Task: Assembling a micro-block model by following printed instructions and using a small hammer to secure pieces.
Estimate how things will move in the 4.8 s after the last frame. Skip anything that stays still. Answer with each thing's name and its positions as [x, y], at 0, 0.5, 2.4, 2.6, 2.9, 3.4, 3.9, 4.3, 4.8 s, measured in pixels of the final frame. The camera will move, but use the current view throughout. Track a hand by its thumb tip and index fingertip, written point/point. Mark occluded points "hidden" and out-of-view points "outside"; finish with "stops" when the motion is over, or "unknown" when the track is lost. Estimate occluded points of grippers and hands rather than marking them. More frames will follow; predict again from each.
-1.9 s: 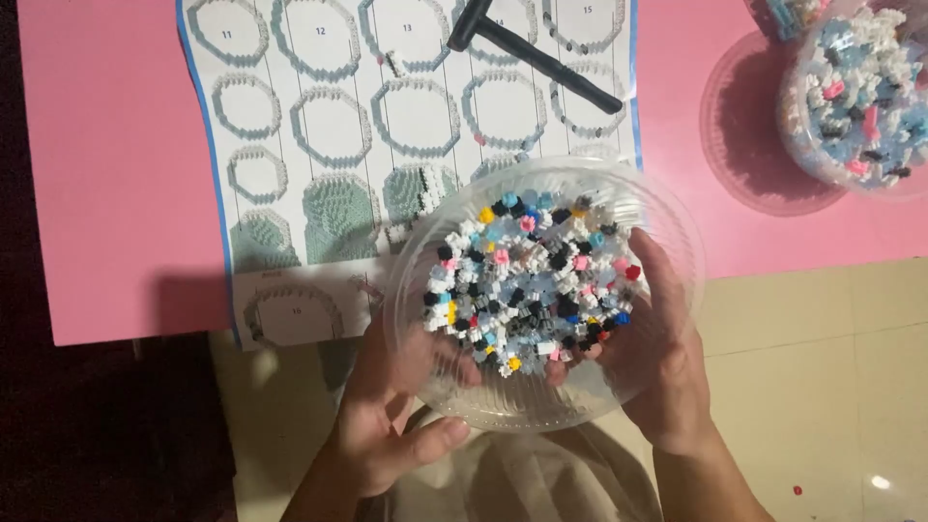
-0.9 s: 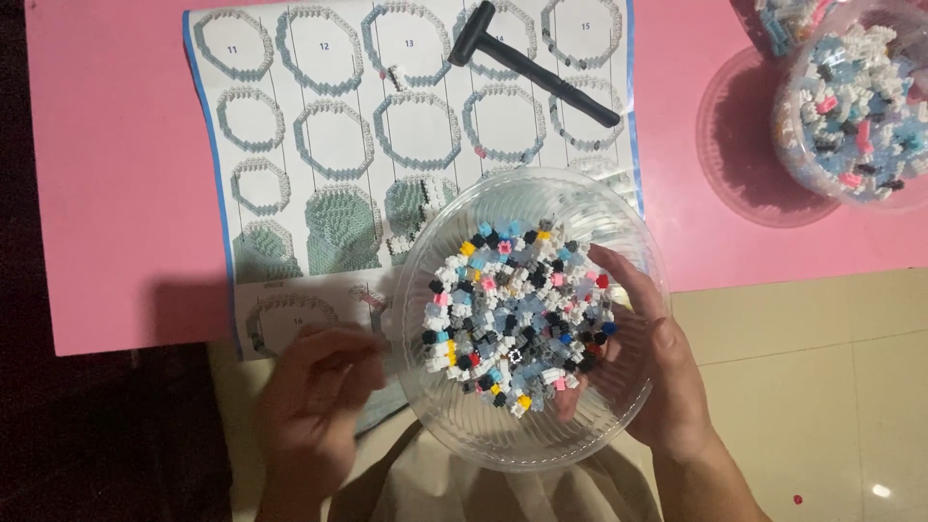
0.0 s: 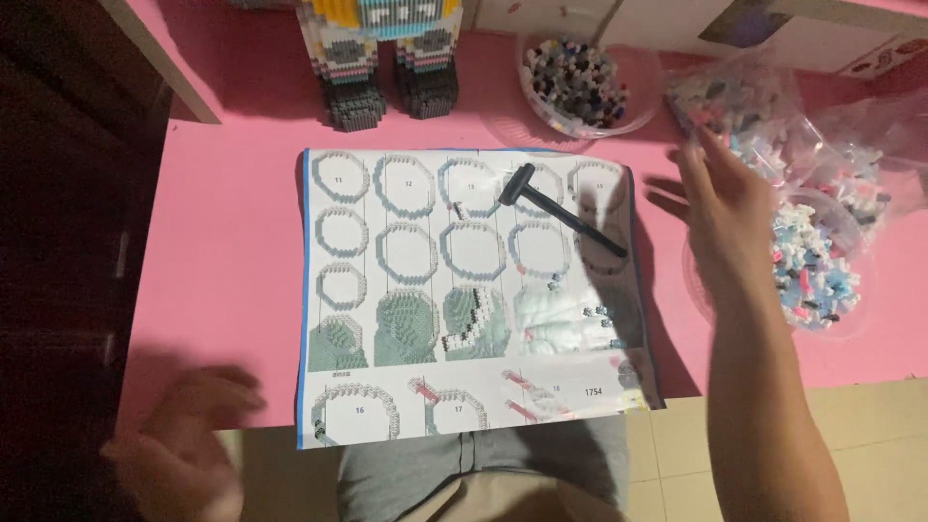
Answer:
curved white micro-block assembly: [473, 326] [473, 326] [473, 326] [473, 326] [473, 326] [482, 279] [494, 271] [499, 264] [501, 234]
left hand: [132, 440]/[245, 421] [364, 471]/[334, 468] unknown

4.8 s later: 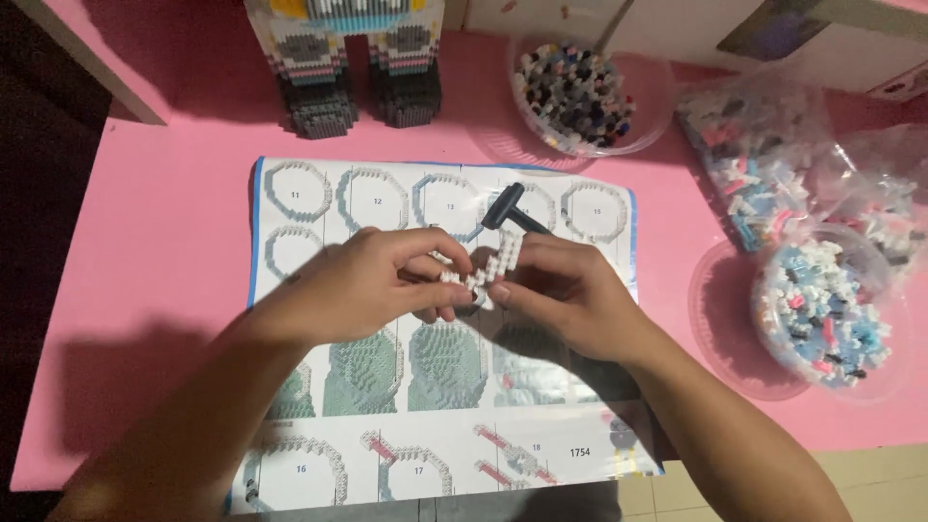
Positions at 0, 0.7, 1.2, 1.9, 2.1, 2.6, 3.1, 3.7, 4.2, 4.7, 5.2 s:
curved white micro-block assembly: [490, 268] [493, 275] [585, 198] [624, 176] [626, 174] [639, 173] [637, 167] [633, 162] [601, 195] [568, 231] [534, 267]
tiny translucent blue block: hidden hidden [581, 357] [581, 357] [581, 357] [581, 357] [581, 357] hidden hidden [391, 212] [420, 267]
left hand: [461, 295]/[472, 279] [466, 302]/[463, 293] [449, 243]/[438, 274] [547, 371]/[572, 360] [574, 462]/[602, 463] [329, 479]/[285, 459] outside/[310, 490] [548, 396]/[578, 349] [566, 358]/[573, 369] [392, 217]/[398, 212] [413, 277]/[424, 269]
right hand: [491, 289]/[491, 289] [503, 284]/[493, 285] [591, 191]/[591, 188] [621, 172]/[624, 171] [626, 168]/[633, 167] [613, 178]/[627, 164] [660, 156]/[680, 143] [640, 158]/[669, 150] unknown

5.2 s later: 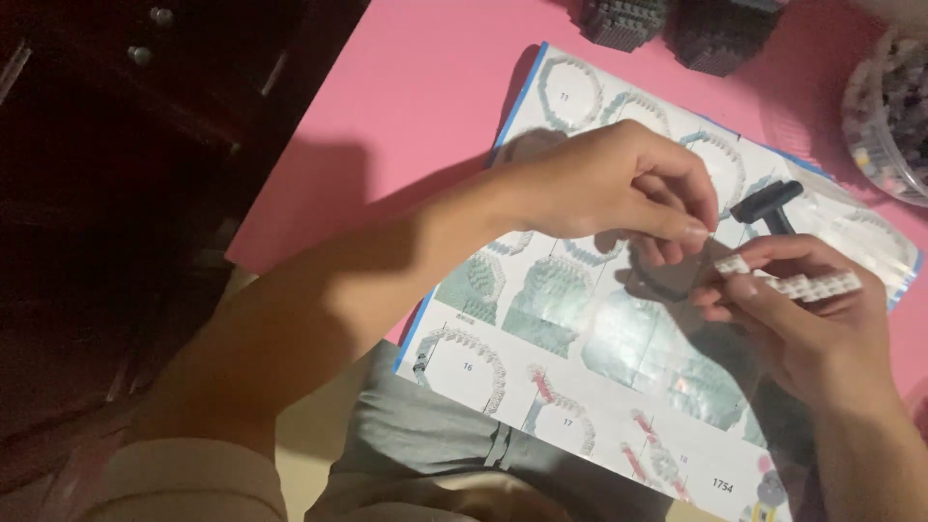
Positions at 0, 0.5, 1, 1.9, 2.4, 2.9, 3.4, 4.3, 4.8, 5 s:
curved white micro-block assembly: [790, 284] [790, 287] [802, 292] [788, 290] [788, 294] outside outside [790, 343] stops
tiny translucent blue block: [700, 232] [718, 268] [724, 280] [711, 280] hidden hidden hidden hidden hidden hidden
left hand: [701, 241]/[706, 236] [713, 272]/[725, 264] [719, 277]/[728, 269] [709, 277]/[735, 250] [711, 289]/[740, 247] [749, 360]/[754, 357] [776, 447]/[815, 449] [689, 329]/[705, 323] stops
right hand: [733, 286]/[737, 264] [728, 294]/[726, 275] [736, 296]/[731, 288] [720, 291]/[722, 291] [717, 293]/[750, 283] outside outside [726, 340]/[700, 356] stops

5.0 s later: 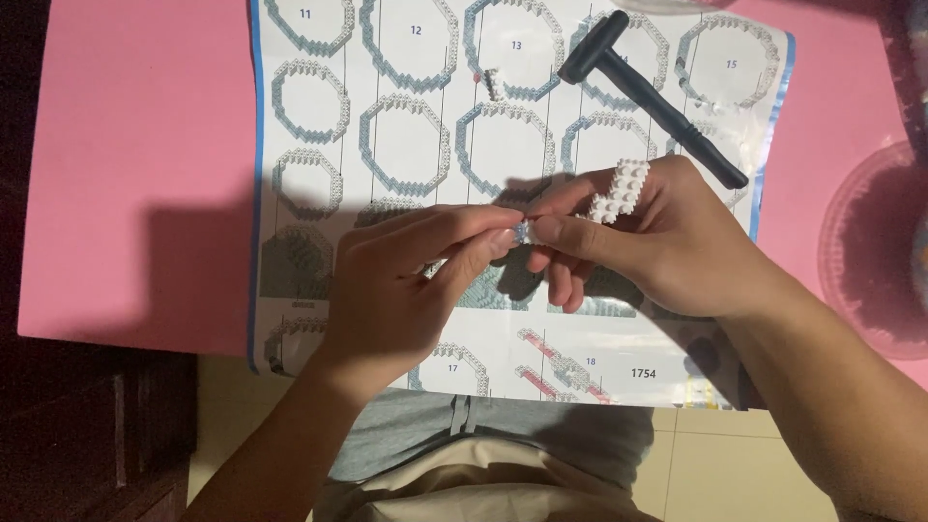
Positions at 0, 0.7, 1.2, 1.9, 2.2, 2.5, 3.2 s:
curved white micro-block assembly: [606, 207] [600, 214] [607, 221] [609, 236] [615, 246] [609, 235] [612, 234]
tiny translucent blue block: [521, 232] [518, 233] [513, 229] [519, 250] [534, 261] [534, 246] [536, 245]
left hand: [502, 235]/[515, 222] [505, 239]/[514, 227] [514, 243]/[515, 220] [521, 260]/[510, 243] [518, 279]/[512, 254] [515, 264]/[505, 249] [514, 267]/[505, 245]
right hand: [540, 228]/[527, 253] [537, 236]/[518, 253] [543, 244]/[527, 237] [561, 263]/[560, 247] [584, 268]/[578, 251] [587, 254]/[578, 239] [592, 248]/[584, 236]

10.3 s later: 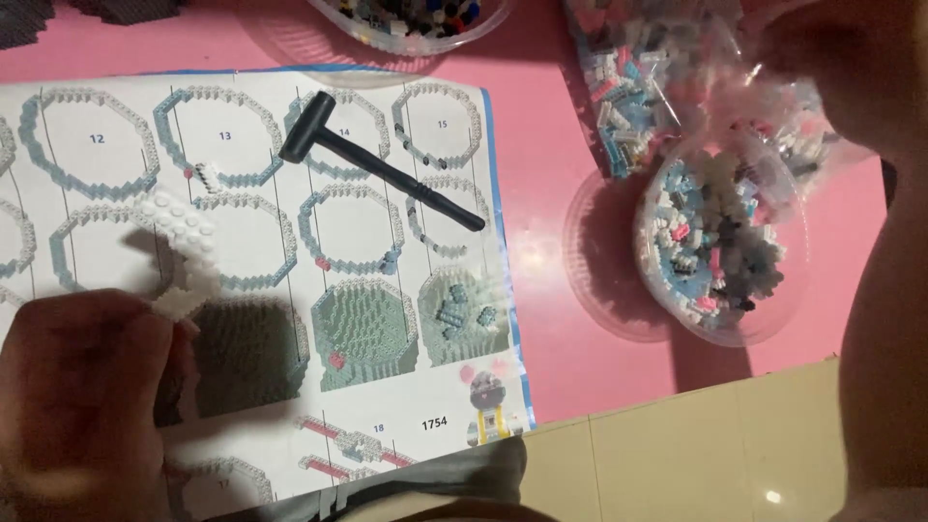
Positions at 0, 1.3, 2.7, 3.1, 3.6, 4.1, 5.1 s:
curved white micro-block assembly: [188, 258] [196, 262] [217, 227] [218, 223] [307, 280] [307, 280] hidden
long translucent blue block: hidden hidden hidden [387, 368] [387, 368] [186, 401] hidden
small translucent blue block: hidden hidden hidden [406, 349] [447, 330] [414, 316] hidden
left hand: [150, 324]/[142, 320] [149, 328]/[141, 324] [155, 310]/[151, 302] [145, 315]/[156, 312] [238, 319]/[220, 309] [369, 354]/[372, 361] unknown
right hand: [787, 17]/[755, 21] [698, 114]/[661, 108] [659, 321]/[642, 280] [461, 356]/[426, 323] [450, 341]/[444, 319] [444, 321]/[422, 308] unknown

